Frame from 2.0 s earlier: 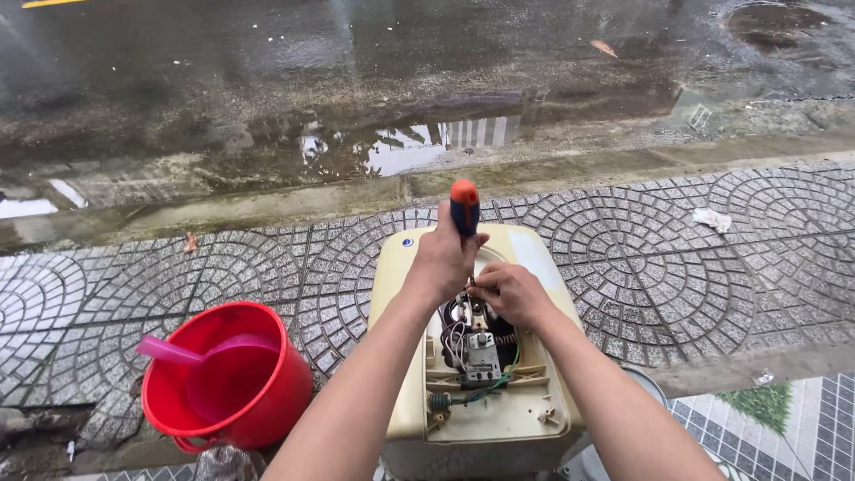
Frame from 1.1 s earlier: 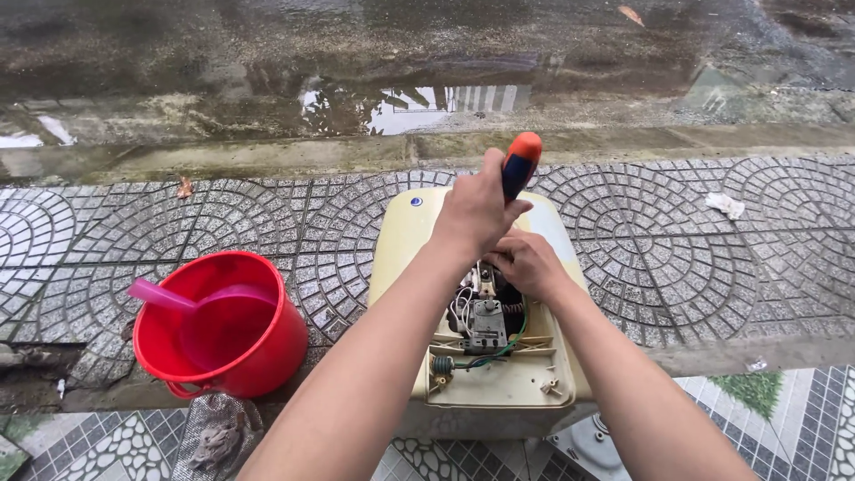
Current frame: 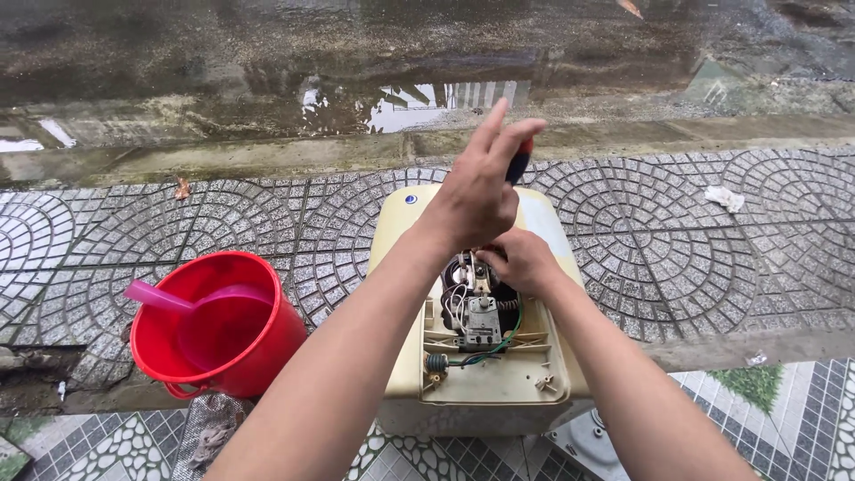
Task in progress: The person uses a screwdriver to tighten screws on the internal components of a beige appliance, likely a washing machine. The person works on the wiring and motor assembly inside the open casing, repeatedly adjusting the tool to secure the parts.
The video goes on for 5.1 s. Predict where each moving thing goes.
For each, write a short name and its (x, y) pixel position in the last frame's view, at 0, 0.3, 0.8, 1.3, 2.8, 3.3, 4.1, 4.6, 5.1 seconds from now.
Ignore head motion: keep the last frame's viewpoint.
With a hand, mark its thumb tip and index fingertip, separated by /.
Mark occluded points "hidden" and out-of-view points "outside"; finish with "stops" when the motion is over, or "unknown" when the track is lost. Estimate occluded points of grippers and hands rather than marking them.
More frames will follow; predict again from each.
left hand: (507, 183)/(541, 120) (506, 187)/(543, 134) (506, 183)/(525, 143) (523, 183)/(507, 135) (503, 195)/(532, 123) (508, 192)/(529, 143) (520, 180)/(535, 139) (520, 181)/(513, 137) (521, 192)/(550, 144)
right hand: (478, 253)/(482, 253) (477, 260)/(480, 252) (481, 259)/(482, 254) (479, 256)/(481, 253) (492, 235)/(493, 218) (498, 194)/(505, 185) (489, 201)/(508, 175) (488, 211)/(501, 187) (484, 206)/(500, 171)

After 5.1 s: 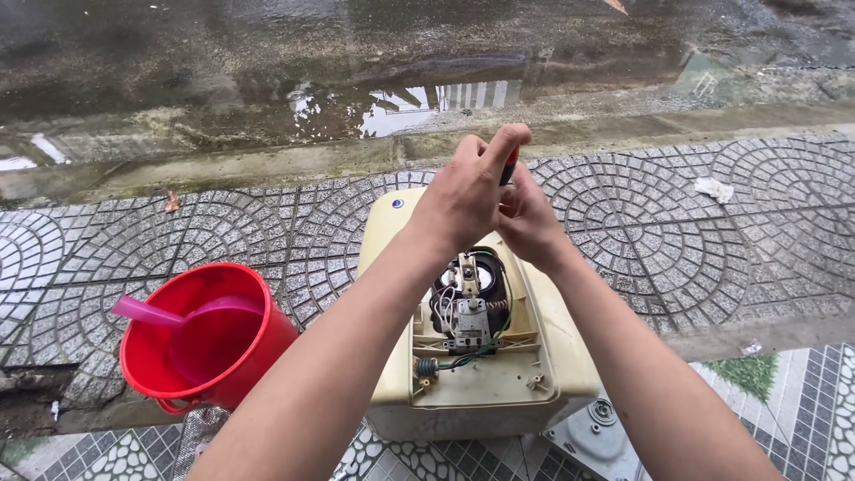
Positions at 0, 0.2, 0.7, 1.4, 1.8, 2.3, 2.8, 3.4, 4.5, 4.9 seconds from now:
orange and blue screwdriver: (505, 176) (498, 176) (496, 178) (483, 176) (472, 174) (474, 187) (474, 176) (491, 176) (456, 177) (472, 178)
left hand: (503, 193)/(528, 144) (498, 194)/(516, 146) (504, 192)/(510, 141) (486, 190)/(500, 139) (484, 182)/(474, 129) (478, 181)/(492, 123) (478, 175)/(479, 115) (493, 189)/(490, 133) (482, 168)/(440, 108) (469, 182)/(477, 135)
right hand: (467, 208)/(482, 173) (465, 248)/(478, 221) (480, 262)/(473, 250) (483, 259)/(473, 252) (482, 259)/(473, 252) (481, 254)/(482, 255) stops

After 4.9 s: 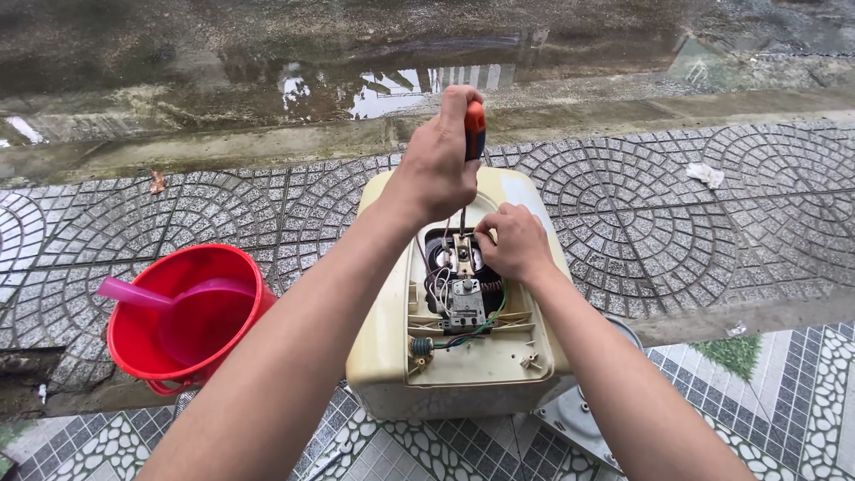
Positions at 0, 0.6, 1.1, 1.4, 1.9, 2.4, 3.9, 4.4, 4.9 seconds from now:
orange and blue screwdriver: (472, 155) (471, 150) (481, 149) (466, 145) (491, 157) (485, 149) (482, 152) (459, 156) (472, 162)
left hand: (469, 159)/(478, 110) (495, 155)/(468, 109) (495, 159)/(477, 112) (479, 140)/(454, 104) (495, 167)/(505, 122) (500, 157)/(494, 120) (492, 164)/(488, 122) (471, 163)/(479, 113) (482, 173)/(494, 116)

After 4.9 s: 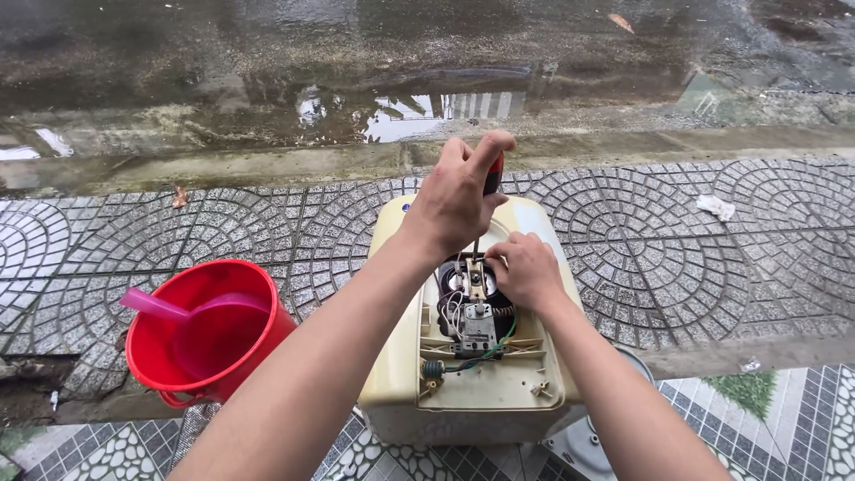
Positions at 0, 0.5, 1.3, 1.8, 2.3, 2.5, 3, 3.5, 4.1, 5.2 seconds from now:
orange and blue screwdriver: (489, 190) (487, 191) (491, 197) (486, 196) (475, 193) (473, 197) (480, 193) (480, 197) (476, 195) (471, 197)
left hand: (498, 200)/(511, 148) (494, 198)/(502, 150) (507, 205)/(508, 149) (503, 196)/(501, 147) (494, 198)/(486, 152) (490, 187)/(479, 155) (505, 196)/(494, 156) (498, 202)/(494, 153) (497, 195)/(490, 153) (485, 193)/(489, 146)
right hand: (489, 261)/(491, 260) (489, 261)/(491, 259) (489, 261)/(490, 260) (491, 262)/(493, 262) (493, 260)/(494, 263) (494, 260)/(496, 264) (494, 256)/(495, 255) (495, 261)/(489, 247) (507, 243)/(495, 234) (513, 239)/(490, 232)

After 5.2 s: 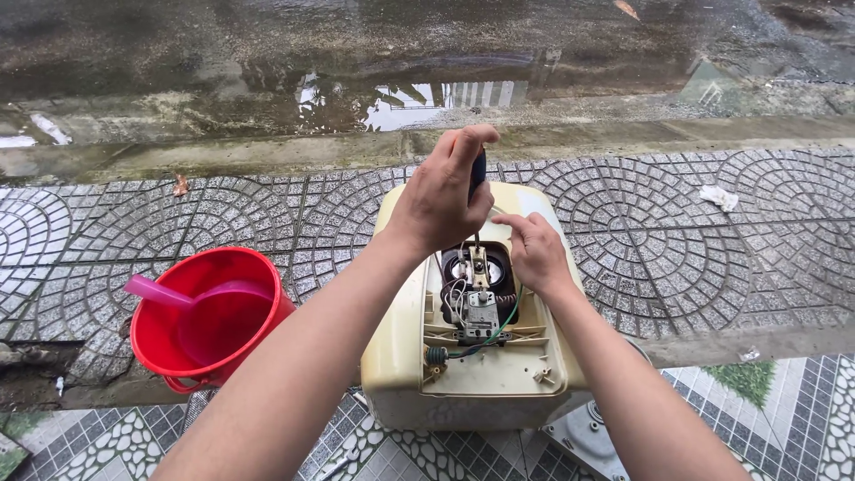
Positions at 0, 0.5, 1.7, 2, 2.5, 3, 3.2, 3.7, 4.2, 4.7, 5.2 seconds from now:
orange and blue screwdriver: (477, 184) (482, 190) (490, 184) (486, 185) (368, 211) (426, 322) (424, 326) (423, 327) (420, 332) (425, 326) (426, 327)
left hand: (491, 180)/(495, 132) (492, 194)/(504, 135) (506, 189)/(500, 119) (491, 187)/(491, 120) (356, 183)/(323, 191) (435, 280)/(425, 250) stops
right hand: (517, 228)/(494, 221) (503, 243)/(493, 225) (479, 248)/(481, 245) (475, 247)/(479, 244) (479, 256)/(482, 248) (480, 251)/(478, 248) (477, 249)/(480, 247) (481, 249)/(481, 246) (616, 249)/(617, 254) (601, 376)/(604, 389) (493, 237)/(493, 222)

